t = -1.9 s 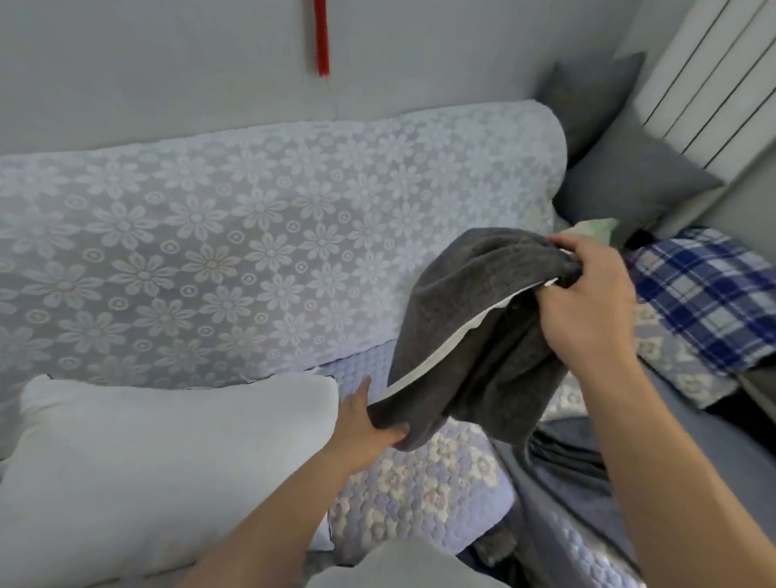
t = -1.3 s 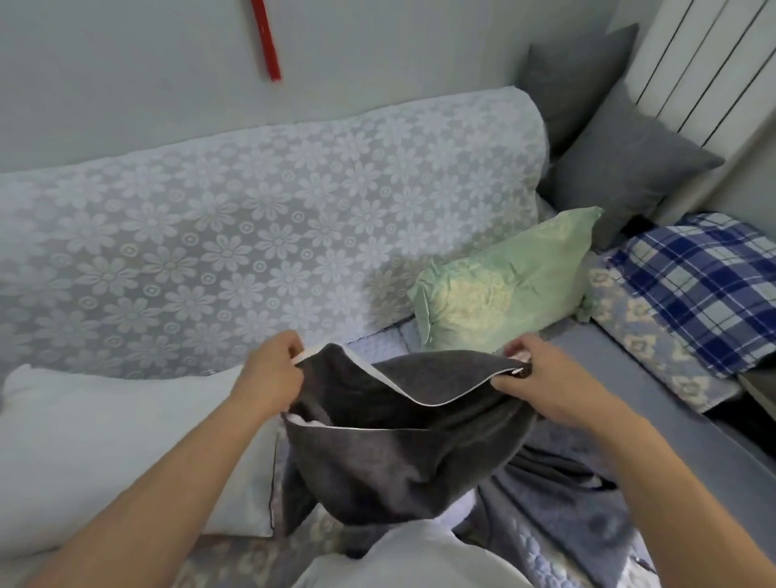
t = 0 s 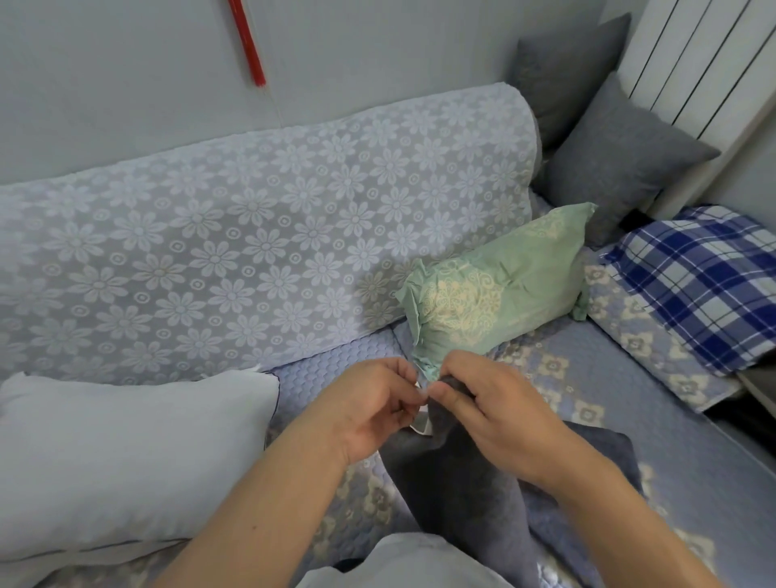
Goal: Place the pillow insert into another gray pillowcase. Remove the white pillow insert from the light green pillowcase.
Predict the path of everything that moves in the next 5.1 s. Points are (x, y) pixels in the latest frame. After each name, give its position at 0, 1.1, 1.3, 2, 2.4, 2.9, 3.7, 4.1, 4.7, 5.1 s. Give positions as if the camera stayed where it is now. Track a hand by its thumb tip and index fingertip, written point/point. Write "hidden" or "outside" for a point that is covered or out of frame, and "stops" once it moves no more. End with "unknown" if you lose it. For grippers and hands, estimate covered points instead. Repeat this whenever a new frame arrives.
dark gray zippered pillowcase: (461, 485) (441, 398) (461, 392) (545, 471) (565, 436) stops
light green pillowcase: (500, 289) (500, 289) (500, 289) (500, 289) (500, 289) (500, 289) (522, 268) (426, 330) (391, 395) (387, 400)
left hand: (423, 408)/(415, 382) (242, 455)/(251, 443) (280, 415)/(295, 400) (457, 447)/(464, 449) (412, 308)/(436, 311) (440, 247)/(451, 250) (463, 307)/(467, 305) (354, 392)/(363, 378) (304, 457)/(292, 452) (314, 418)/(305, 438)
right hand: (429, 384)/(457, 401) (538, 262)/(535, 265) (613, 272)/(602, 273) (719, 557)/(708, 541) (405, 358)/(369, 353) (419, 296)/(412, 286) (529, 285)/(529, 274) (511, 371)/(502, 377) (400, 404)/(397, 401) (384, 428)/(380, 426)

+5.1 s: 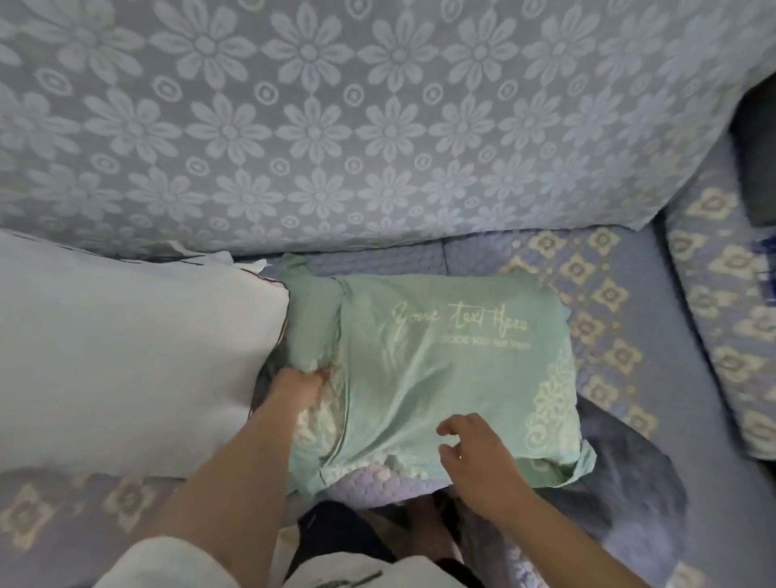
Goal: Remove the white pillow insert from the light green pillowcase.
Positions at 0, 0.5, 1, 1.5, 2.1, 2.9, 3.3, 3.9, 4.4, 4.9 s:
light green pillowcase: (436, 370) (477, 389) (560, 368) (612, 370) (610, 352) (659, 395) (639, 401) (473, 502) (545, 533) (612, 400)
cream white pillow insert: hidden (471, 499) (669, 503) (745, 513) (720, 484) (738, 574) (754, 559) (694, 509) (734, 523) (738, 488)
left hand: (332, 366)/(313, 385) (457, 485)/(455, 443) (613, 530)/(658, 496) (671, 555)/(680, 560) (701, 482)/(657, 373) (712, 445)/(705, 416) outside/(733, 511) (484, 391)/(468, 389) (653, 425)/(646, 433) (679, 511)/(621, 433)
right hand: (443, 440)/(435, 429) (520, 401)/(534, 327) (602, 355)/(655, 250) (727, 338)/outside (759, 401)/(733, 308) outside outside outside/(774, 525) outside (695, 550)/(699, 522)

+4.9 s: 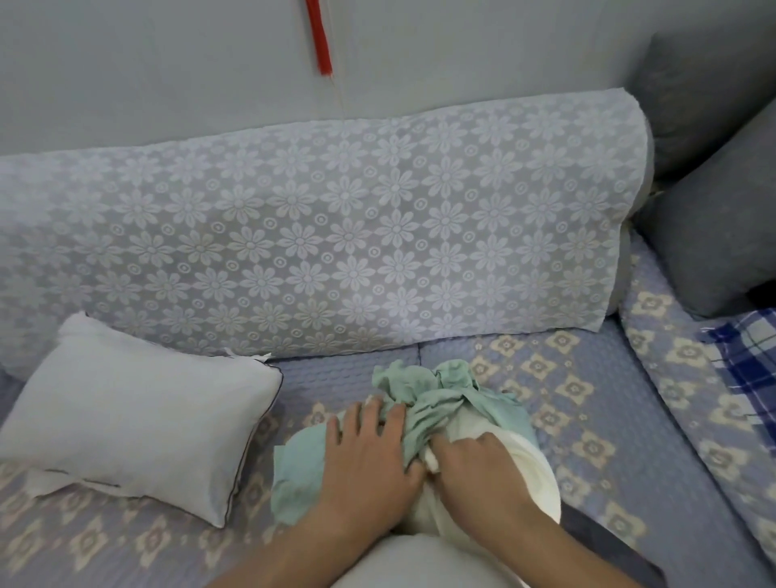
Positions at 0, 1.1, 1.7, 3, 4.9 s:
light green pillowcase: (418, 412) (413, 395) (358, 437) (374, 477) (450, 440)
cream white pillow insert: (485, 467) (500, 465) (247, 482) (189, 489) (252, 469)
left hand: (412, 460)/(394, 419) (412, 449)/(404, 434) (264, 442)/(285, 446) (272, 481)/(278, 453) (252, 417)/(250, 421)
right hand: (458, 516)/(450, 486) (529, 449)/(571, 484) (310, 498)/(298, 490) (338, 454)/(325, 452) (657, 394)/(637, 411)

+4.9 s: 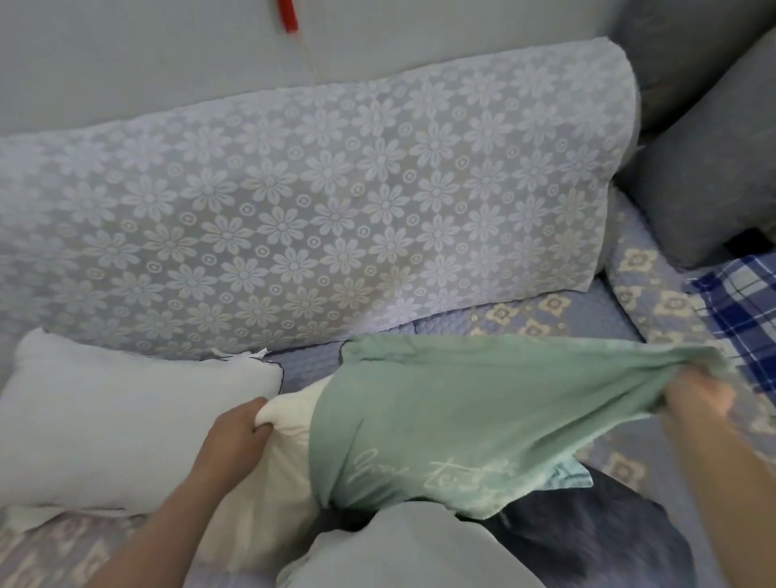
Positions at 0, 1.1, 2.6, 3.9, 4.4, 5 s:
light green pillowcase: (467, 418) (416, 420) (569, 346) (464, 400) (511, 395) (562, 390)
cream white pillow insert: (273, 479) (298, 385) (391, 477) (308, 415) (281, 309) (241, 258)
left hand: (266, 427)/(266, 431) (355, 442)/(352, 453) (452, 378)/(470, 390) (358, 396)/(347, 390) (209, 272)/(217, 267) (272, 234)/(279, 225)
right hand: (671, 353)/(651, 371) (477, 414)/(472, 431) (695, 208)/(723, 203) (496, 336)/(488, 330) (641, 397)/(641, 398) (680, 351)/(689, 329)

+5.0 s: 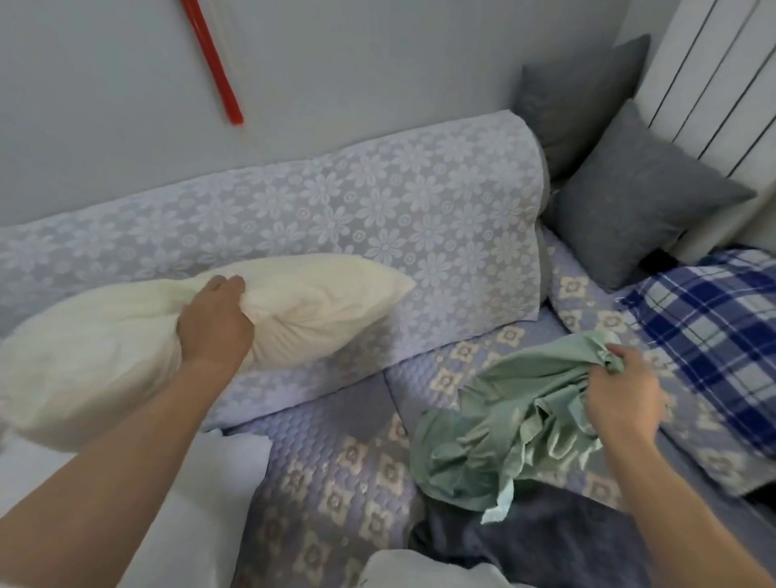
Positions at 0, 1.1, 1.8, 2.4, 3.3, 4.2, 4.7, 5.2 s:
light green pillowcase: (515, 418) (288, 390) (368, 484) outside (666, 449) outside outside outside
cream white pillow insert: (200, 333) (295, 488) stops
left hand: (229, 309)/(235, 300) (300, 501)/(295, 452) (249, 368)/(257, 380) (551, 442)/(517, 457) (388, 328)/(384, 338) outside outside outside
right hand: (602, 368)/(606, 347) (396, 273)/(390, 258) (652, 492)/(646, 494) (534, 467)/(549, 406) outside outside outside/(497, 560) outside/(474, 577)

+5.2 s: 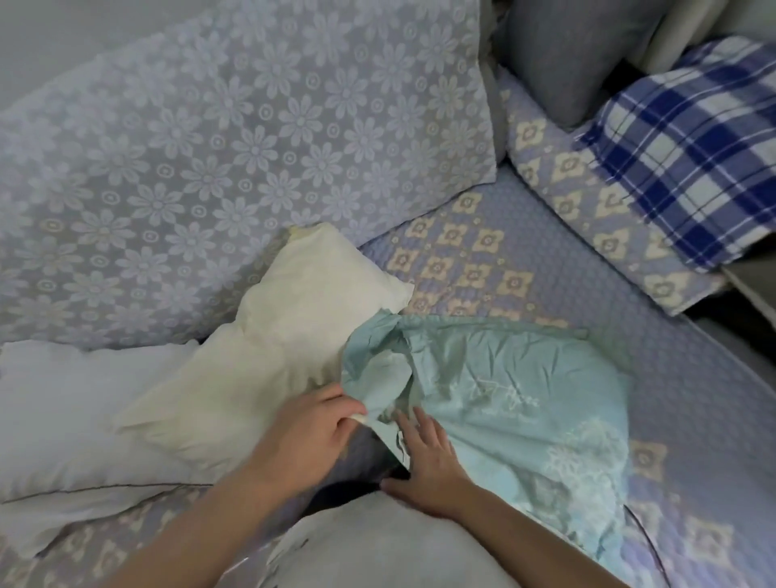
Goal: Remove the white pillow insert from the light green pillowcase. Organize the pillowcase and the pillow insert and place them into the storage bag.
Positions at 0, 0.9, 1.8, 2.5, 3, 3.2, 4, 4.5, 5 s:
light green pillowcase: (503, 406) (506, 322) (524, 392) stops
left hand: (352, 414)/(366, 413) (367, 246)/(376, 243) (114, 573)/(120, 573) outside outside outside outside outside outside
right hand: (384, 478)/(401, 408) (677, 308)/(663, 270) (249, 443)/(242, 445) outside outside outside outside outside outside

